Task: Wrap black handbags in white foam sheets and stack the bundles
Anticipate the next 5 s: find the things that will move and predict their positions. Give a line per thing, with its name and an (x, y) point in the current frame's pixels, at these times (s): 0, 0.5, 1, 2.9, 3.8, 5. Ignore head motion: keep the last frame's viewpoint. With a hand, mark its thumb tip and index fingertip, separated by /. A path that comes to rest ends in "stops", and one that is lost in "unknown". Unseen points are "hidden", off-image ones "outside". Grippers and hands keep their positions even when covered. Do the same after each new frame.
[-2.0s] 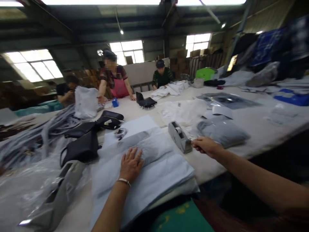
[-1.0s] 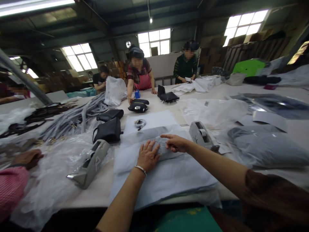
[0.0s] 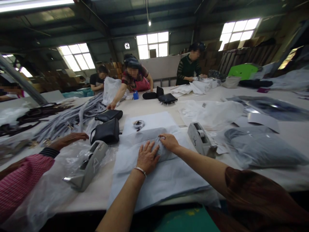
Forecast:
piece of clear tape: hidden hidden hidden (211, 144) (184, 154) (146, 144)
left hand: (158, 156)/(159, 146) (158, 156)/(159, 146) (158, 156)/(159, 147) (148, 153)/(145, 142) (146, 153)/(144, 143) (148, 154)/(147, 144)
right hand: (161, 139)/(158, 136) (161, 137)/(163, 131) (159, 141)/(159, 132) (210, 141)/(211, 142) (192, 162)/(184, 149) (151, 150)/(144, 141)

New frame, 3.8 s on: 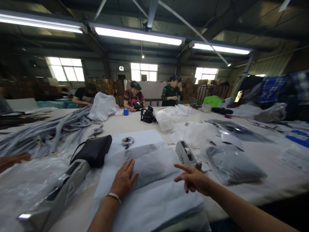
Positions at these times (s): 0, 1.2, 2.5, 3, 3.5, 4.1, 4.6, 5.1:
handbag bundle wrapped in white foam: (146, 163) (146, 163) (146, 163) (146, 163) (146, 163) (144, 166) (145, 158) (192, 136)
piece of clear tape: (175, 172) (137, 163) hidden hidden hidden hidden hidden hidden
left hand: (137, 173)/(134, 162) (138, 175)/(138, 163) (138, 175)/(138, 164) (137, 175)/(138, 164) (139, 170)/(139, 160) (134, 160)/(128, 153) (134, 151)/(127, 146) (180, 133)/(169, 123)
right hand: (183, 180)/(175, 167) (142, 170)/(135, 159) (137, 168)/(134, 159) (141, 159)/(139, 150) (146, 168)/(145, 155) (154, 156)/(157, 147) (156, 147)/(157, 139) (210, 132)/(206, 122)

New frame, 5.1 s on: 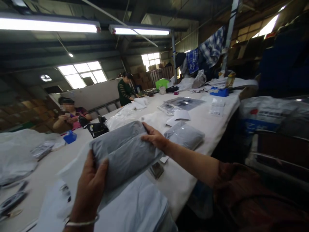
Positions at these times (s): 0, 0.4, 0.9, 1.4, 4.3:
handbag bundle wrapped in white foam: (123, 153) (180, 122) (184, 129) (179, 134) hidden
left hand: (106, 159)/(92, 150) (166, 123)/(155, 119) (176, 131)/(164, 126) (146, 191)/(143, 174) (51, 221)/(68, 205)
right hand: (141, 136)/(141, 121) (187, 110)/(182, 105) (190, 120)/(186, 118) unknown

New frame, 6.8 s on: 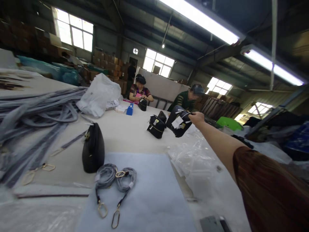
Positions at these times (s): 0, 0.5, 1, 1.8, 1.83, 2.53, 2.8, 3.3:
black handbag with tags: (179, 122) (168, 178) outside outside outside outside outside outside
right hand: (189, 116)/(189, 116) (178, 156)/(174, 154) outside outside outside outside outside outside

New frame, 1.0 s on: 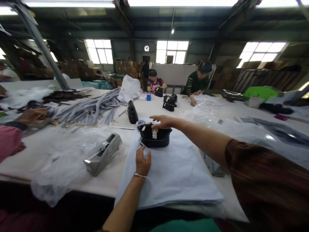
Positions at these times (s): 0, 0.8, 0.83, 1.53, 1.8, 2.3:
black handbag with tags: (155, 135) (155, 141) (155, 141) (157, 133) (162, 140) (164, 147)
left hand: (149, 151)/(147, 147) (136, 129)/(135, 128) (138, 129)/(137, 128) (151, 137)/(147, 131) (152, 144)/(152, 134) (150, 147)/(157, 143)
right hand: (154, 128)/(150, 118) (164, 144)/(166, 135) (164, 143)/(166, 134) (166, 140)/(166, 134) (172, 142)/(170, 133) (178, 152)/(173, 139)

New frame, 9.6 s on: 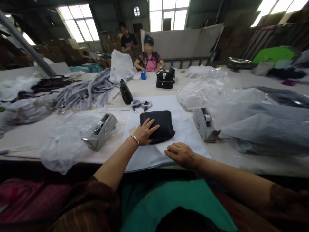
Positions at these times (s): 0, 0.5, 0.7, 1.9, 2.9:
small white sheet: (165, 148) (158, 143) (157, 137) hidden hidden
left hand: (150, 141)/(159, 126) (151, 133)/(159, 120) (152, 134)/(160, 121) (152, 137)/(157, 126) (136, 107)/(135, 105)
right hand: (168, 154)/(166, 153) (158, 146)/(158, 147) (155, 142)/(156, 144) (154, 122)/(153, 116) (149, 107)/(145, 107)

